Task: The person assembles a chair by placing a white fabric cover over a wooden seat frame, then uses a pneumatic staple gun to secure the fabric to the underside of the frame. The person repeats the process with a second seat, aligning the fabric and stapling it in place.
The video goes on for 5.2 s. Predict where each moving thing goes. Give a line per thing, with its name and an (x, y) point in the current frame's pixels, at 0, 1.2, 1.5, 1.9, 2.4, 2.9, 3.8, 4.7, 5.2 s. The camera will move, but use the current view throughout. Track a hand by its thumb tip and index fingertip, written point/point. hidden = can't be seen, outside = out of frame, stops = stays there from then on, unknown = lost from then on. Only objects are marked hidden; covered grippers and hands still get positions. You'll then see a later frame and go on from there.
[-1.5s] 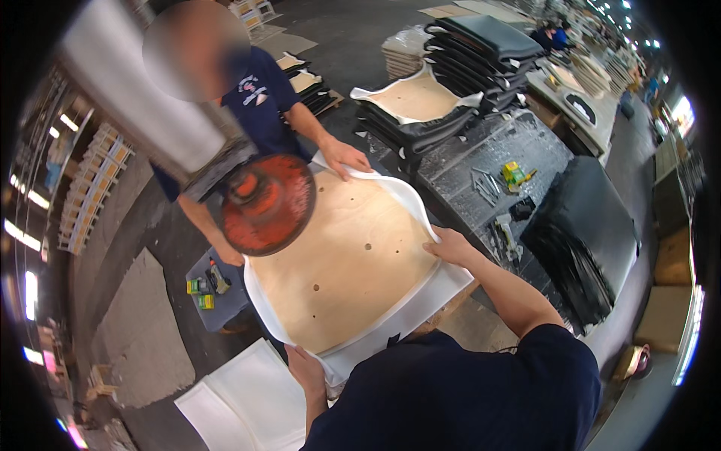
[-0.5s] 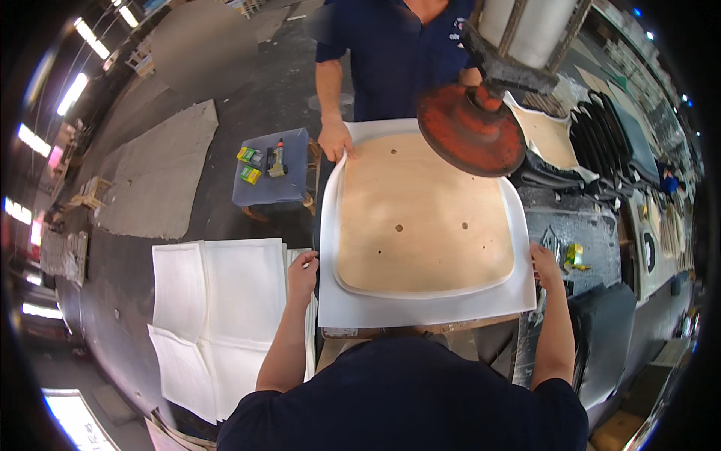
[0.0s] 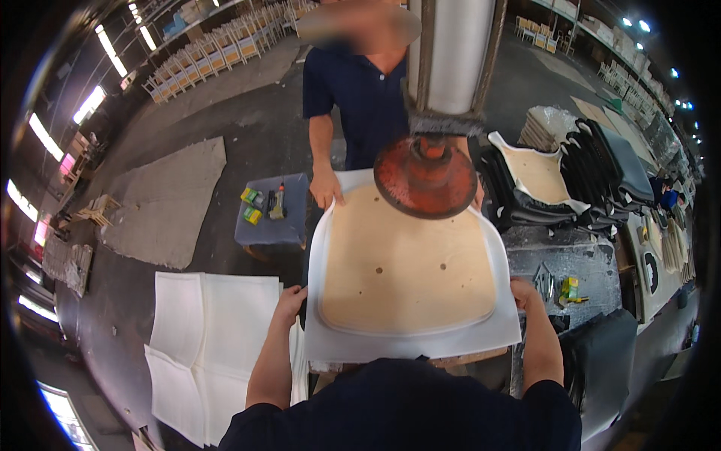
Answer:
left hand: (312, 282)/(313, 288) (318, 278)/(317, 288) (316, 280)/(317, 289) (315, 280)/(315, 283) (317, 282)/(316, 291) (320, 280)/(317, 292) (308, 263)/(303, 282) (394, 331)/(412, 322) (386, 325)/(402, 316)
right hand: (494, 283)/(490, 282) (500, 278)/(504, 279) (495, 284)/(499, 287) (497, 285)/(501, 286) (502, 284)/(503, 286) (495, 283)/(501, 291) (490, 287)/(500, 294) (430, 321)/(431, 298) (426, 316)/(426, 291)

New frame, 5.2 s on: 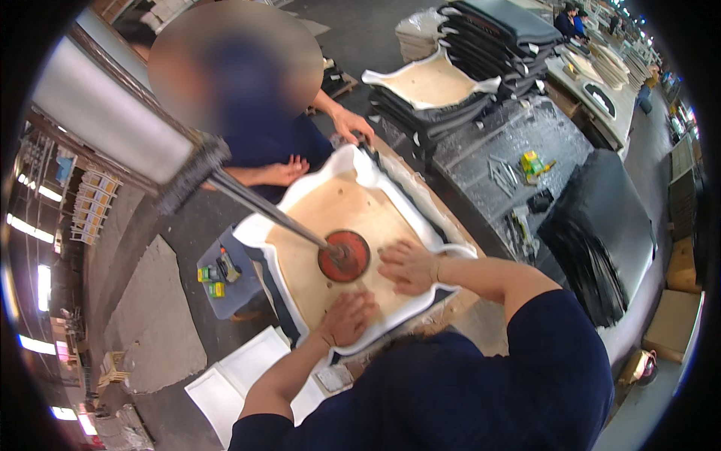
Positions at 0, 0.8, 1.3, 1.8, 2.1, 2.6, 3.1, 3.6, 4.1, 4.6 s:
left hand: (368, 321)/(376, 304) (322, 389)/(328, 389) (315, 361)/(320, 363) (320, 349)/(326, 350) (331, 338)/(354, 347) (336, 329)/(356, 336) (316, 339)/(336, 349) (327, 336)/(345, 347) (358, 336)/(374, 339) (349, 325)/(376, 341)
right hand: (396, 292)/(380, 271) (474, 283)/(480, 292) (449, 290)/(444, 301) (401, 322)/(397, 332) (384, 314)/(379, 338) (373, 308)/(373, 337) (366, 324)/(370, 345) (384, 322)/(383, 339) (414, 300)/(405, 309) (399, 300)/(396, 329)

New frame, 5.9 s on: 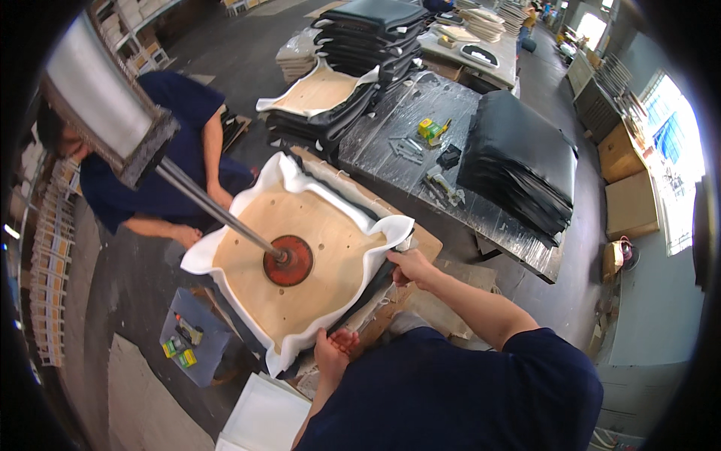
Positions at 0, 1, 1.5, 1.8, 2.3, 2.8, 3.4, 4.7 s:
wooden seat board with white padding and black cover: (290, 262) (278, 281) (278, 282) (278, 283) (290, 261) stops
gray pneumatic staple gun: (443, 188) (443, 188) (435, 190) (442, 189) (450, 191) (436, 208) (419, 187) (409, 186)
left hand: (315, 327)/(342, 330) (386, 309)/(368, 286) (388, 305)/(369, 285) (386, 312)/(369, 287) (389, 279)/(381, 262) (430, 212)/(442, 217) (417, 186)/(428, 187) (427, 197)/(416, 194)
right hand: (385, 250)/(391, 273) (447, 194)/(450, 193) (436, 193)/(441, 185) (437, 193)/(445, 184) (446, 195)/(454, 185) (435, 187)/(424, 200) (412, 169)/(403, 185) (400, 152)/(404, 158)

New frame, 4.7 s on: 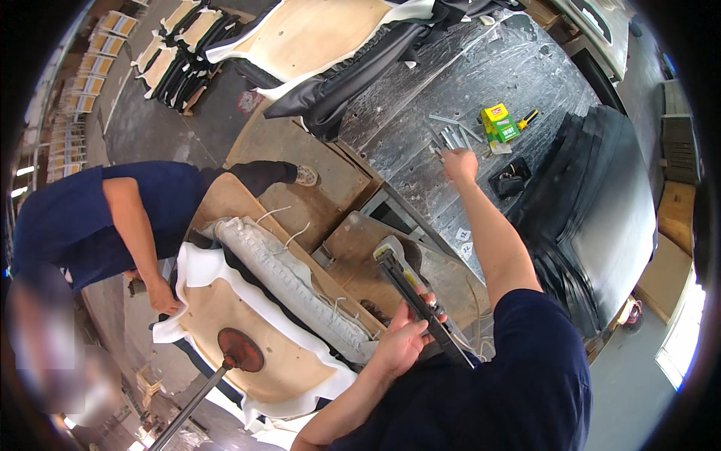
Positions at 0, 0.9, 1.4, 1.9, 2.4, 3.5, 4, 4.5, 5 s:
gray pneumatic staple gun: (411, 288) (412, 276) (412, 284) (430, 305) (481, 328) (383, 425) outside (390, 418) (375, 383)
silver strip of staples: (449, 141) (422, 280) (415, 286) (424, 291) (486, 299) hidden hidden hidden hidden
left hand: (425, 324)/(420, 289) (434, 297)/(420, 263) (442, 309)/(423, 270) (457, 327)/(438, 282) (472, 398)/(463, 345) (390, 443)/(384, 417) outside/(380, 443) (348, 367)/(334, 357) (335, 378)/(329, 374)
right hand: (439, 152)/(444, 159) (446, 301)/(456, 294) (441, 310)/(450, 300) (462, 254)/(458, 261) (509, 250)/(470, 274) (408, 410)/(394, 403) outside/(410, 437) (383, 415)/(386, 396) (366, 384)/(364, 363)

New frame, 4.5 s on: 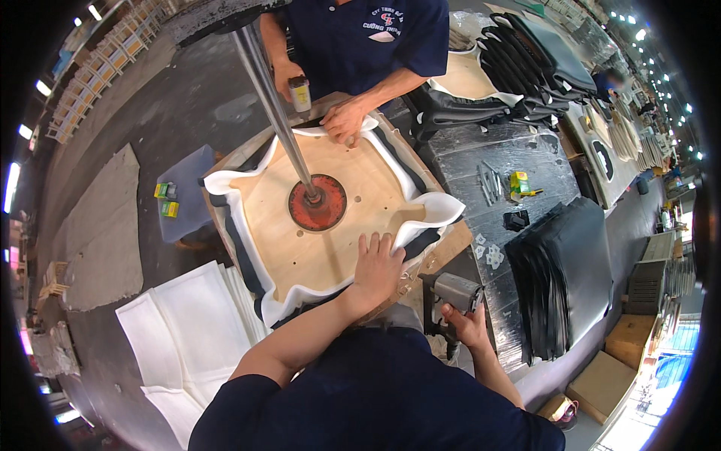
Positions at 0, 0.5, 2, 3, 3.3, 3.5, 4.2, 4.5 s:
gray pneumatic staple gun: (453, 304) (439, 273) (433, 276) (417, 239) (418, 238) (414, 239) (424, 251) (419, 251)
left hand: (404, 267)/(398, 251) (401, 261)/(393, 259) (394, 255)/(387, 252) (387, 243)/(384, 239) (386, 240)/(384, 238) (386, 240)/(383, 240) (360, 237)/(360, 240) (345, 301)/(335, 286)
right hand: (442, 306)/(443, 291) (425, 277)/(426, 261) (416, 276)/(427, 253) (400, 242)/(412, 243) (401, 241)/(410, 241) (397, 244)/(408, 243) (403, 253)/(409, 249) (398, 257)/(405, 252)

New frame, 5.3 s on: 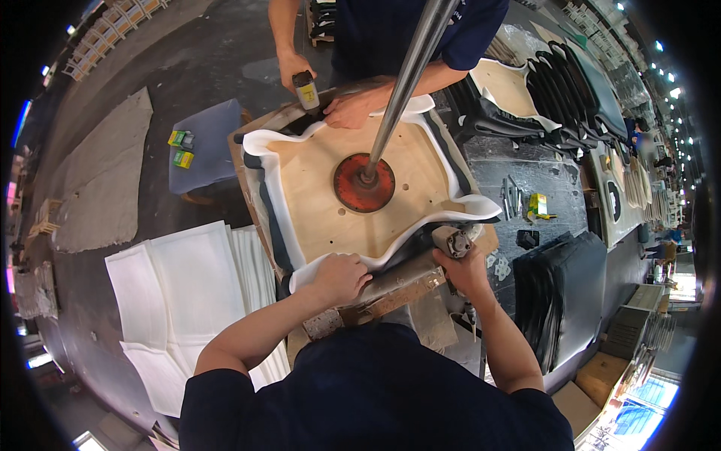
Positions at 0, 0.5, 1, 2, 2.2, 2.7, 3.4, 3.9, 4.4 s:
gray pneumatic staple gun: (454, 250) (455, 255) (408, 274) (446, 268) (455, 257) (449, 245) (447, 238) (446, 246) (441, 240)
left hand: (370, 280)/(357, 279) (367, 263)/(357, 267) (372, 257)/(365, 262) (399, 253)/(393, 243) (420, 247)/(413, 232) (419, 239)/(414, 231) (416, 243)/(410, 234) (415, 241)/(409, 238) (408, 249)/(399, 243)
right hand: (435, 253)/(444, 240) (436, 258)/(447, 243) (389, 276)/(396, 277) (428, 264)/(432, 255) (440, 253)/(443, 251) (434, 244)/(440, 247) (429, 240)/(441, 242) (431, 248)/(439, 249) (422, 242)/(431, 244)

